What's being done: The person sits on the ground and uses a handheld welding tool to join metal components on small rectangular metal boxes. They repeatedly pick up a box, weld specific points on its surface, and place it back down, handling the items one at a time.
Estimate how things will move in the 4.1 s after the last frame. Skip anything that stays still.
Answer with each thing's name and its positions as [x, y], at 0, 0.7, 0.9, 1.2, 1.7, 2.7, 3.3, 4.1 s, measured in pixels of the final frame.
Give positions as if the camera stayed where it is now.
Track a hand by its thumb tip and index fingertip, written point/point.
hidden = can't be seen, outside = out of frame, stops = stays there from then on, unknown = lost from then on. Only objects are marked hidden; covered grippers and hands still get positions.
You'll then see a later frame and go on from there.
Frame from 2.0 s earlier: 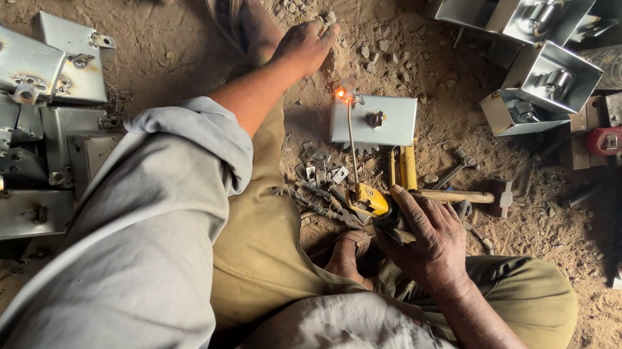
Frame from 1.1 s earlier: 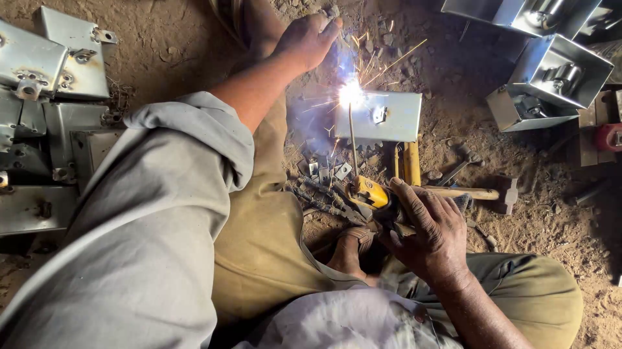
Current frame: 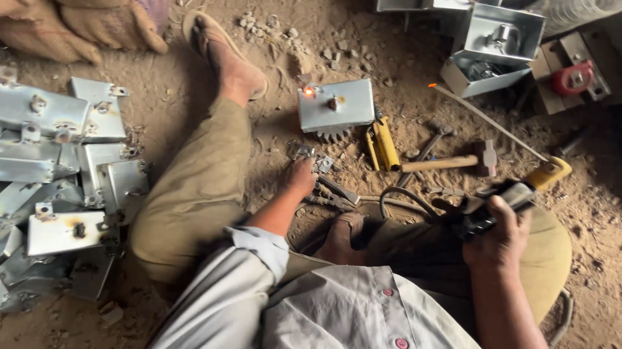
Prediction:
yellow and black welding electrode holder: [530, 184] [521, 180] [528, 178] [528, 178] [521, 177] [524, 178] [511, 177] [457, 181]
small metal tab with hole: [324, 165] [324, 165] [324, 165] [331, 167] [360, 148] hidden [350, 123] [354, 119]
left hand: [312, 174]/[313, 165] [304, 171]/[310, 154] [311, 176]/[310, 169] [338, 164]/[332, 165] [369, 151]/[366, 146] [350, 172]/[352, 168] [362, 129]/[358, 125] [358, 127]/[347, 131]
right hand: [494, 199]/[503, 197] [485, 201]/[502, 186] [488, 201]/[504, 182] [488, 199]/[507, 177] [486, 197]/[500, 184] [489, 197]/[501, 183] [475, 199]/[493, 182] [419, 212]/[456, 172]

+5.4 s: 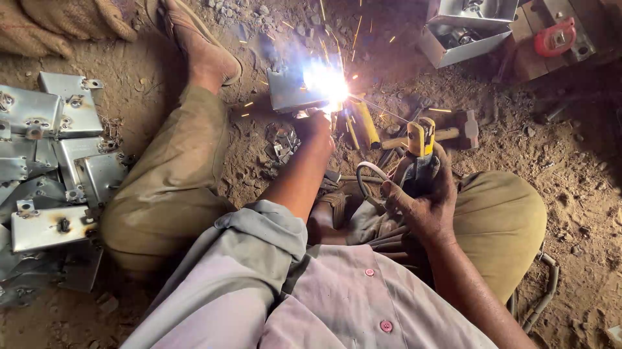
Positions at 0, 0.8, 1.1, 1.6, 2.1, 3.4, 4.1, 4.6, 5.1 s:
yellow and black welding electrode holder: [421, 148] [401, 154] [395, 154] [396, 152] [397, 152] [358, 175] [356, 174] [493, 150] [519, 146]
left hand: [323, 109]/[311, 102] [333, 106]/[323, 106] [337, 112]/[324, 116] [334, 111]/[329, 107] [338, 113]/[331, 112] [360, 198]/[367, 196] [363, 196]/[371, 194] [314, 153]/[315, 148] [296, 186]/[302, 158]
right hand: [386, 185]/[416, 142] [373, 189]/[406, 141] [369, 190]/[404, 142] [371, 190]/[405, 142] [374, 189]/[406, 140] [362, 205]/[367, 161] [360, 202]/[366, 161] [437, 176]/[481, 157] [462, 167]/[517, 151]

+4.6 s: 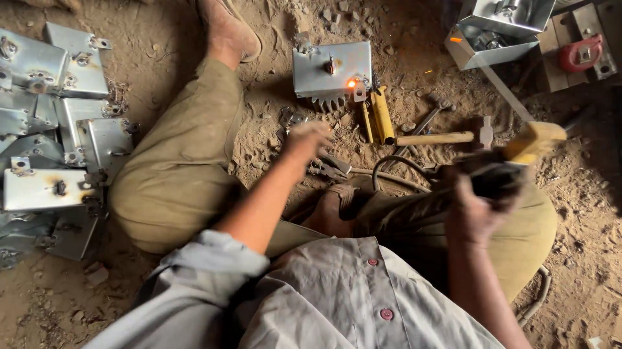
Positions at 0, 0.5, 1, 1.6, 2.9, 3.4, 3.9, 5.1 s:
yellow and black welding electrode holder: [520, 153] [543, 152] [549, 146] [545, 150] hidden hidden hidden [571, 172]
metal box with bolt and welded tabs: [332, 70] [332, 70] [332, 70] [332, 70] outside outside hidden hidden
pliers with wrapped handles: [324, 172] [324, 172] [329, 149] [337, 113] outside outside [53, 95] hidden
left hand: [327, 138]/[328, 133] [301, 171]/[309, 144] [322, 183]/[317, 183] [337, 125]/[348, 128] outside outside [61, 99]/[69, 97] [494, 25]/[514, 16]
right hand: [457, 174]/[505, 160] [482, 168]/[539, 157] [487, 163]/[532, 153] [486, 165]/[525, 157] unknown

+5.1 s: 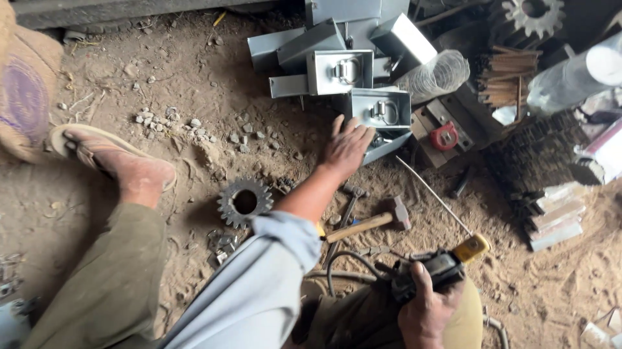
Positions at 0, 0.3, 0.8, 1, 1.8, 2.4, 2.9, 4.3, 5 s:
yellow and black welding electrode holder: [459, 256] [457, 257] [466, 272] [479, 279] [383, 286] [372, 285] [370, 284] [368, 298] [382, 295]
open rectangular metal box with bolt: [379, 110] [384, 119] [308, 166] [248, 202] [237, 216] stops
left hand: [357, 139]/[370, 129] [369, 135]/[368, 139] [268, 163]/[272, 167] [207, 203]/[211, 204] [240, 261]/[228, 230] [241, 261]/[227, 229] [236, 268]/[227, 230] [231, 267]/[226, 230] [234, 260]/[227, 232]
right hand: [417, 266]/[437, 261] [416, 268]/[432, 263] [423, 282]/[441, 279] [430, 291]/[456, 285] [351, 329]/[374, 294] [341, 333]/[370, 280] [341, 332]/[370, 281] outside/[369, 290] [352, 342]/[381, 293]

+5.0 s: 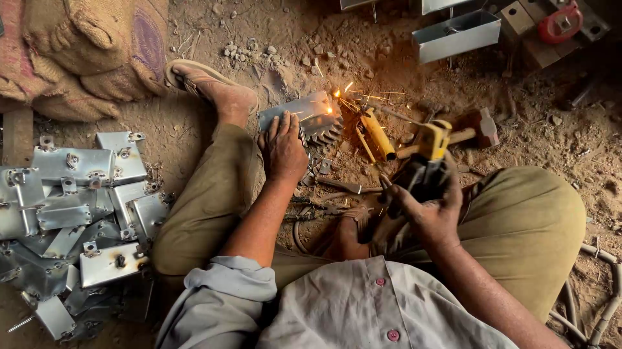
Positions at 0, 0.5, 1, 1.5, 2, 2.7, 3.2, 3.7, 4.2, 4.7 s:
yellow and black welding electrode holder: [431, 152] [438, 154] [442, 148] [417, 150] [411, 148] [420, 144] [404, 144] [402, 143] [411, 152] [409, 151]
left hand: [297, 140]/[291, 114] [296, 135]/[293, 96] [294, 103]/[286, 102] [298, 108]/[300, 118] [300, 109]/[302, 121] [297, 109]/[298, 123] [300, 109]/[300, 122] [299, 108]/[302, 120] [299, 106]/[298, 122] [299, 107]/[298, 123]
right hand: [399, 191]/[431, 151] [401, 187]/[434, 155] [403, 182]/[438, 150] [385, 187]/[419, 147] [382, 183]/[414, 142] [387, 178]/[424, 136] [374, 181]/[410, 137] [368, 179]/[398, 134] [384, 191]/[417, 147] [379, 195]/[412, 152]

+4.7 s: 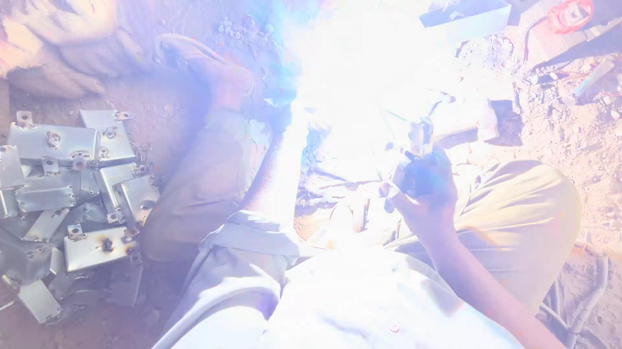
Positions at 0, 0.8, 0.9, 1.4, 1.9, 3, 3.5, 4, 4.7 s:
yellow and black welding electrode holder: [420, 145] [480, 149] [480, 148] [462, 148] [435, 152] [447, 150] [433, 151] [428, 151] [461, 150]
open rectangular metal box with bolt: [309, 93] [317, 95] [316, 96] [316, 92] [320, 88] [317, 86] [320, 86] [313, 84] [325, 86]
left hand: [303, 91]/[300, 108] [312, 68]/[306, 60] [312, 63]/[305, 58] [317, 112]/[315, 119] [320, 112]/[317, 116] [318, 108]/[314, 112] [318, 112]/[314, 112] [313, 111]/[313, 113] [327, 105]/[310, 104]
right hand: [385, 190]/[423, 146] [428, 176]/[482, 147] [429, 175]/[482, 148] [418, 183]/[469, 143] [405, 188]/[443, 142] [412, 188]/[455, 141] [405, 190]/[443, 143] [402, 193]/[435, 141] [417, 190]/[463, 144]

